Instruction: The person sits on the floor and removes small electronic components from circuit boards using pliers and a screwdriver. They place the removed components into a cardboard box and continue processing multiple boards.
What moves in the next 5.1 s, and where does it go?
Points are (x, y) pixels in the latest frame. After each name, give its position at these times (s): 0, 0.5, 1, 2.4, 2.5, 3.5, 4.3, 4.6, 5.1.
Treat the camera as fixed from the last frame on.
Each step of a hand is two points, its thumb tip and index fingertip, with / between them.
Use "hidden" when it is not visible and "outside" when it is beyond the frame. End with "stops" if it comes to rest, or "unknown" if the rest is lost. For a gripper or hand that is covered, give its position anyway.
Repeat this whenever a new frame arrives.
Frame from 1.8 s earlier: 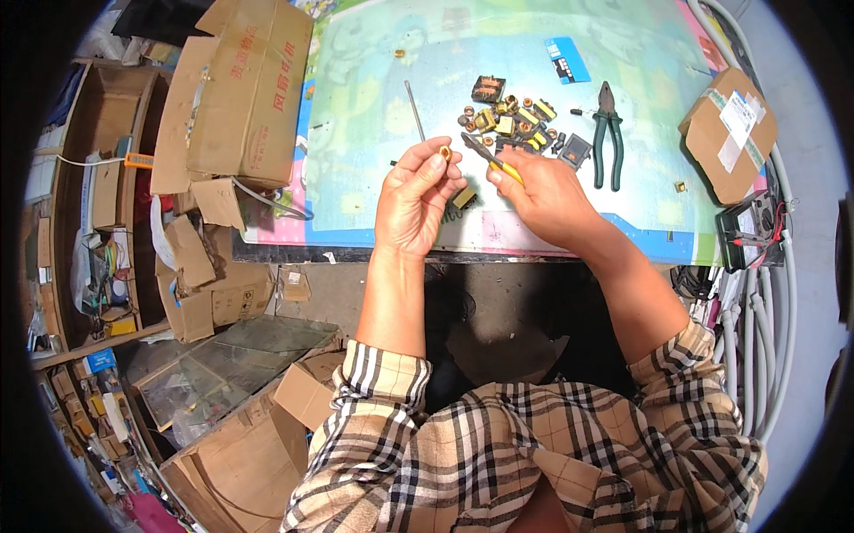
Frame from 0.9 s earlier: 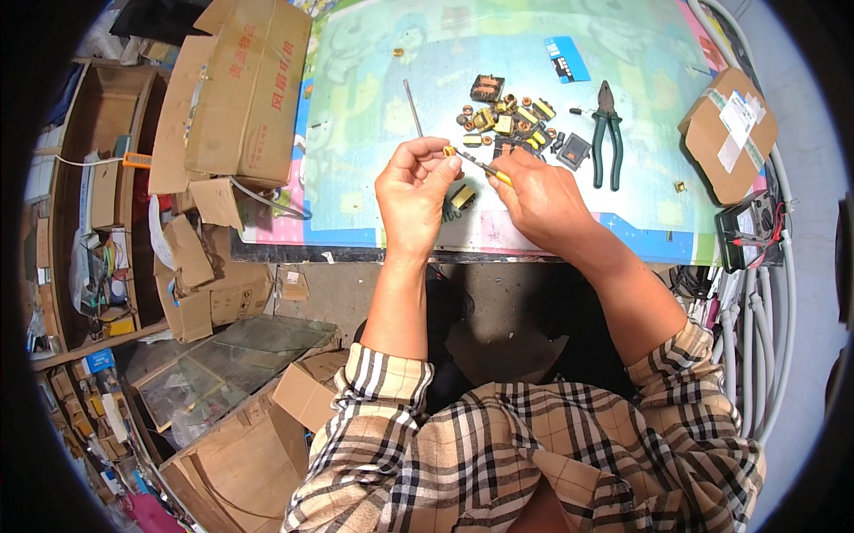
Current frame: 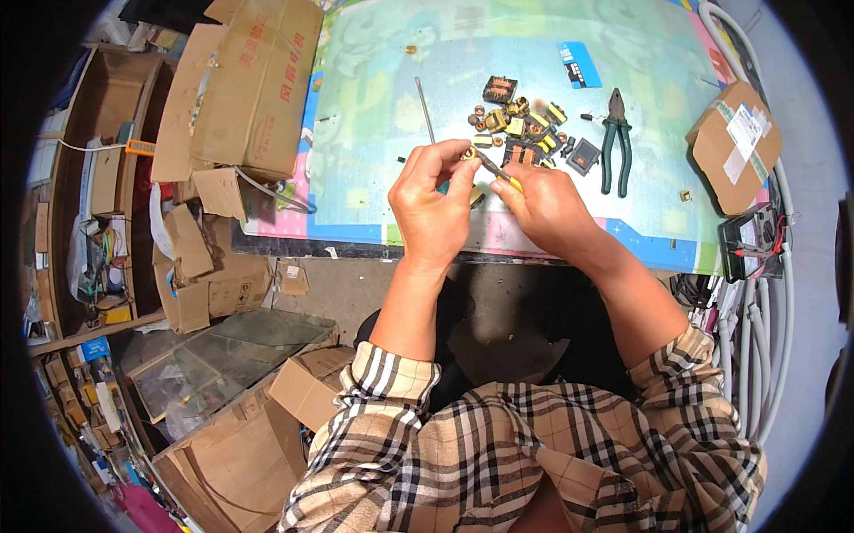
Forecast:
yellow-handled cutting pliers: (503, 175) (504, 173) (502, 178) (505, 181) (505, 181) (504, 175) (541, 184) (537, 200) (537, 206)
small copper-wound ring inductor: (470, 153) (465, 147) (459, 150) (472, 157) (472, 156) (456, 153) (431, 155) (436, 153) (444, 150)
left hand: (473, 162)/(464, 147) (468, 155)/(464, 138) (450, 151)/(462, 142) (477, 165)/(465, 144) (476, 165)/(465, 143) (450, 154)/(461, 142) (423, 152)/(428, 148) (414, 150)/(422, 153) (422, 145)/(426, 147)
right hand: (495, 185)/(508, 187) (498, 185)/(512, 185) (493, 190)/(509, 191) (495, 189)/(505, 190) (495, 189)/(506, 190) (500, 184)/(514, 185) (554, 202)/(557, 190) (542, 216)/(553, 203) (549, 218)/(554, 209)

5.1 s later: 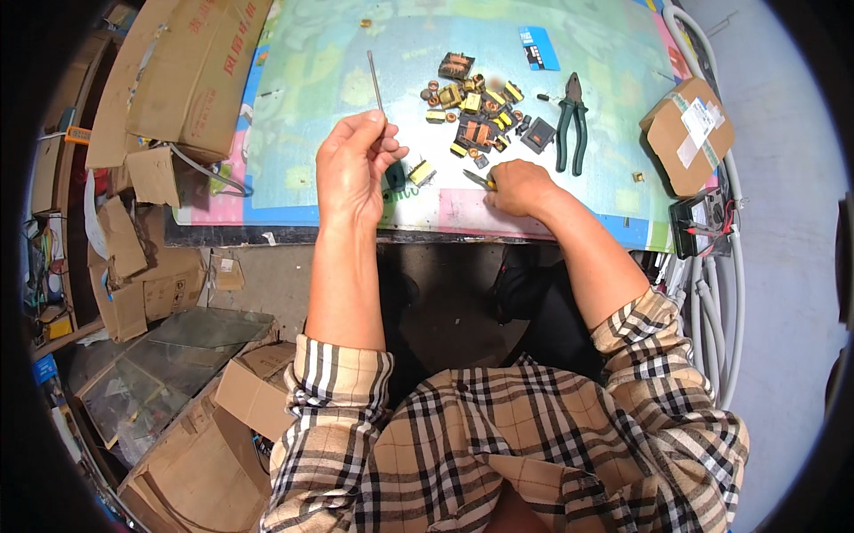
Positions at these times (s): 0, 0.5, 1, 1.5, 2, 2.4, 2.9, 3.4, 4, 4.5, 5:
yellow-handled cutting pliers: (487, 184) (467, 172) (456, 130) (487, 113) (435, 157) (428, 155) (455, 81) (462, 82) (460, 84) (455, 92) (455, 93)
small copper-wound ring inductor: (400, 121) (407, 119) (399, 106) (390, 92) hidden hidden hidden hidden hidden (393, 151) (399, 155)
small yellow-taped transformer: (420, 172) (420, 172) (420, 172) (420, 172) (416, 172) (413, 173) (410, 100) (415, 99) (419, 103) (410, 113) (414, 115)
left hand: (378, 114)/(381, 117) (399, 114)/(408, 114) (403, 100)/(413, 103) (380, 88)/(393, 87) (352, 79)/(366, 78) (343, 85)/(356, 81) (409, 111)/(408, 99) (418, 123)/(420, 107) (412, 103)/(416, 119) (401, 105)/(407, 131) (410, 113)/(422, 132)
right hand: (500, 196)/(503, 187) (487, 183)/(487, 182) (455, 141)/(460, 133) (478, 128)/(492, 122) (431, 184)/(445, 158) (423, 183)/(437, 157) (424, 119)/(434, 91) (436, 118)/(440, 93) (438, 102)/(433, 91) (434, 107)/(426, 98) (437, 103)/(429, 101)

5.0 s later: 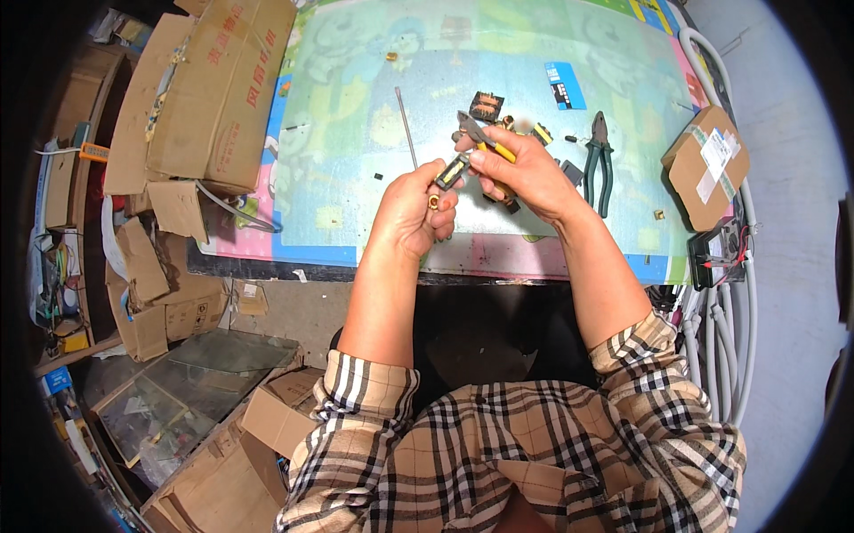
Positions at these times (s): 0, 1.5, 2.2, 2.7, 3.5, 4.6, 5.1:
yellow-handled cutting pliers: (487, 143) (488, 145) (492, 141) (489, 141) (534, 153) (516, 153) (521, 134)
small yellow-taped transformer: (452, 171) (456, 166) (462, 162) (462, 165) (481, 197) (473, 199) (473, 199)
black choke with copper windings: (502, 173) (502, 173) (502, 173) (502, 173) (502, 173) (498, 174) (486, 162)
left hand: (443, 160)/(455, 179) (437, 152)/(444, 174) (461, 174)/(451, 168) (456, 178)/(449, 172) (460, 203)/(463, 188) (470, 196)/(462, 181) (451, 162)/(439, 148)
right hand: (471, 155)/(461, 149) (479, 156)/(461, 147) (482, 152)/(468, 145) (481, 154)/(470, 146) (530, 169)/(533, 161) (508, 171)/(516, 162) (502, 145)/(509, 142)

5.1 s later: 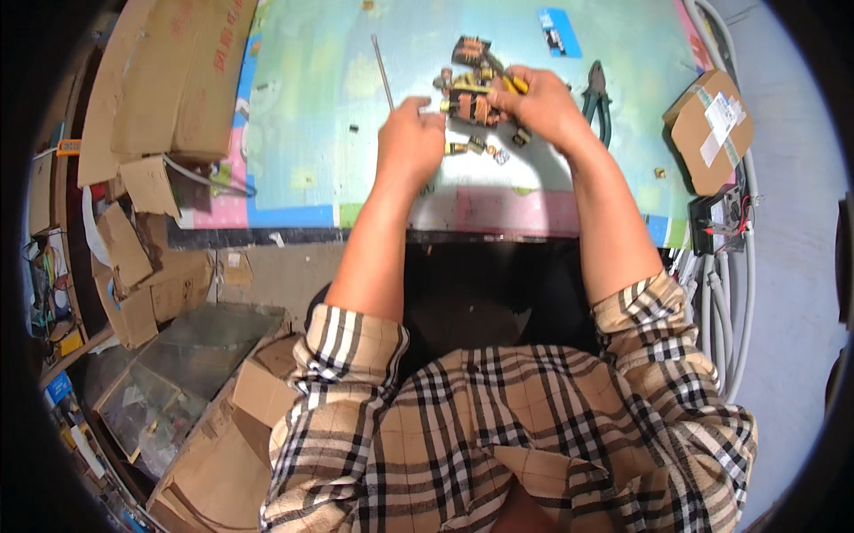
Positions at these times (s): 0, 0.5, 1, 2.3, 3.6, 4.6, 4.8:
yellow-handled cutting pliers: (511, 81) hidden hidden (573, 49) (547, 80) (547, 86) (545, 91)
black choke with copper windings: (472, 108) (487, 140) (506, 168) (564, 84) (516, 119) stops
square yellow-taped transformer: (506, 79) (506, 79) (506, 79) (506, 79) (506, 79) (524, 93) (519, 108)
left hand: (435, 112)/(422, 99) (362, 132)/(357, 126) (402, 251)/(403, 252) (440, 191)/(442, 185) (466, 108)/(466, 106) (474, 120)/(476, 117) (474, 123)/(476, 120)
right hand: (491, 93)/(499, 90) (509, 105)/(515, 101) (531, 126)/(534, 128) (555, 52)/(557, 51) (530, 87)/(541, 84) (537, 108)/(525, 90) (533, 113)/(524, 96)

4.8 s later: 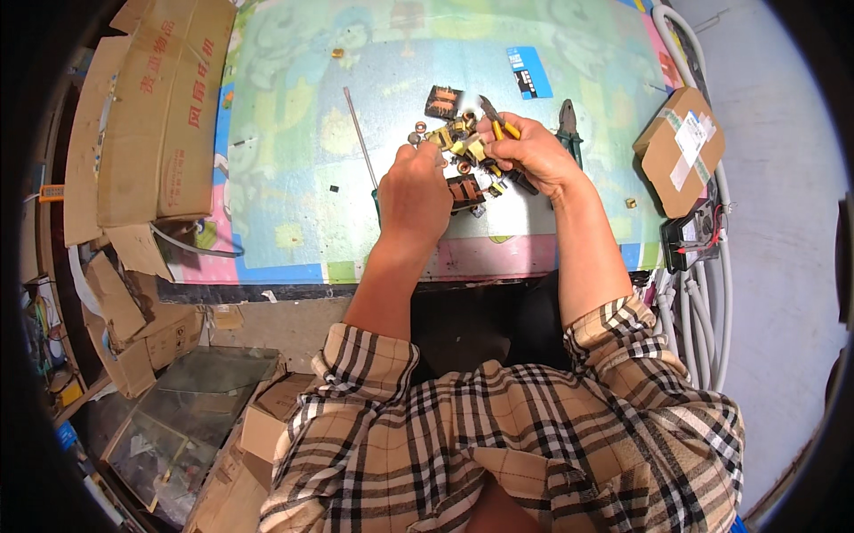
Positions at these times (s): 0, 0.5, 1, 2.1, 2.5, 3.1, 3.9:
yellow-handled cutting pliers: (500, 125) (532, 118) (522, 125) (492, 130) (486, 137) (478, 143) (465, 152)
square yellow-taped transformer: (475, 149) (457, 170) (457, 170) hidden hidden hidden hidden
flat black transformer with yellow tape: hidden (507, 130) (504, 134) (450, 146) (445, 149) (431, 143) (419, 138)
left hand: (434, 166)/(436, 163) (429, 163)/(428, 165) (446, 175)/(440, 161) (451, 156)/(451, 129) (444, 163)/(442, 122) (424, 149)/(425, 122) (400, 140)/(416, 131)
right hand: (490, 149)/(481, 132) (519, 121)/(524, 120) (505, 139)/(518, 129) (466, 154)/(472, 136) (463, 156)/(468, 139) (463, 155)/(462, 149) (457, 165)/(447, 156)

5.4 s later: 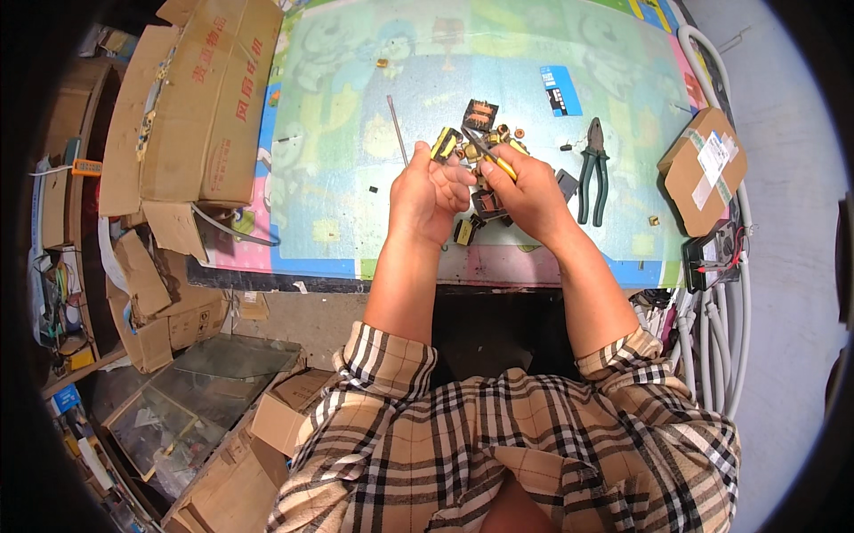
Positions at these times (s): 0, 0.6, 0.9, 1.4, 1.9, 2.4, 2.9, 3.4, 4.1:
yellow-handled cutting pliers: (491, 157) (483, 171) (530, 169) (560, 166) (597, 163) (595, 159) (598, 157) (568, 166) (540, 165)
black-framed copper coil transformer: (566, 184) (566, 184) (559, 178) (553, 172) (575, 157) (575, 155) (575, 142) (561, 181) hidden
left hand: (415, 143)/(453, 160) (415, 139)/(445, 157) (438, 141)/(461, 161) (470, 170)/(461, 190) (472, 173)/(461, 192) (475, 174)/(465, 193) (475, 175)/(464, 192) (477, 176)/(464, 192) (481, 173)/(468, 189)
right hand: (486, 168)/(493, 171) (479, 179)/(483, 179) (523, 182)/(533, 173) (550, 195)/(568, 168) (603, 155)/(570, 145) (605, 148)/(572, 144) (599, 134)/(580, 141) (552, 187)/(574, 169) (534, 184)/(544, 161)

